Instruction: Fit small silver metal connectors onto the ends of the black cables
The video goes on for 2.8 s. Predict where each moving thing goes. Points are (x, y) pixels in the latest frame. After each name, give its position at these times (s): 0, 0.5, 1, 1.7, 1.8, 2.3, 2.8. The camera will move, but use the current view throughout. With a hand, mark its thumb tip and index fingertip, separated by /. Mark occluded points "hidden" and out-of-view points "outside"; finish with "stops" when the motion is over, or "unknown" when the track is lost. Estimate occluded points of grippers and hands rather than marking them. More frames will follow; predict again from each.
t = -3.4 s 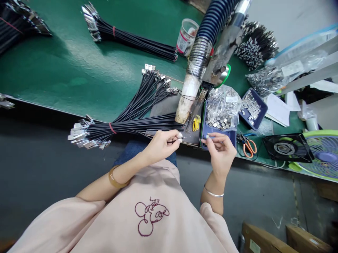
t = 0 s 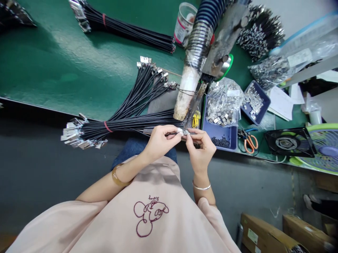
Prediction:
black cable: (136, 130) (137, 130) (138, 130) (137, 131) (137, 132) (128, 130) (124, 131)
small silver metal connector: (185, 132) (184, 132) (184, 131) (186, 147) (183, 156) (172, 135) (164, 135)
small yellow tool: (196, 119) (196, 119) (196, 119) (196, 119) (196, 119) (188, 130) (186, 137)
left hand: (181, 135)/(183, 137) (182, 133)/(185, 133) (182, 133)/(183, 135) (179, 147)/(184, 151) (177, 155)/(184, 158) (168, 140)/(165, 141) (160, 141)/(157, 141)
right hand: (188, 136)/(187, 138) (187, 135)/(186, 138) (187, 135)/(186, 138) (206, 132)/(204, 133) (201, 124)/(201, 129) (187, 137)/(195, 145) (186, 140)/(193, 149)

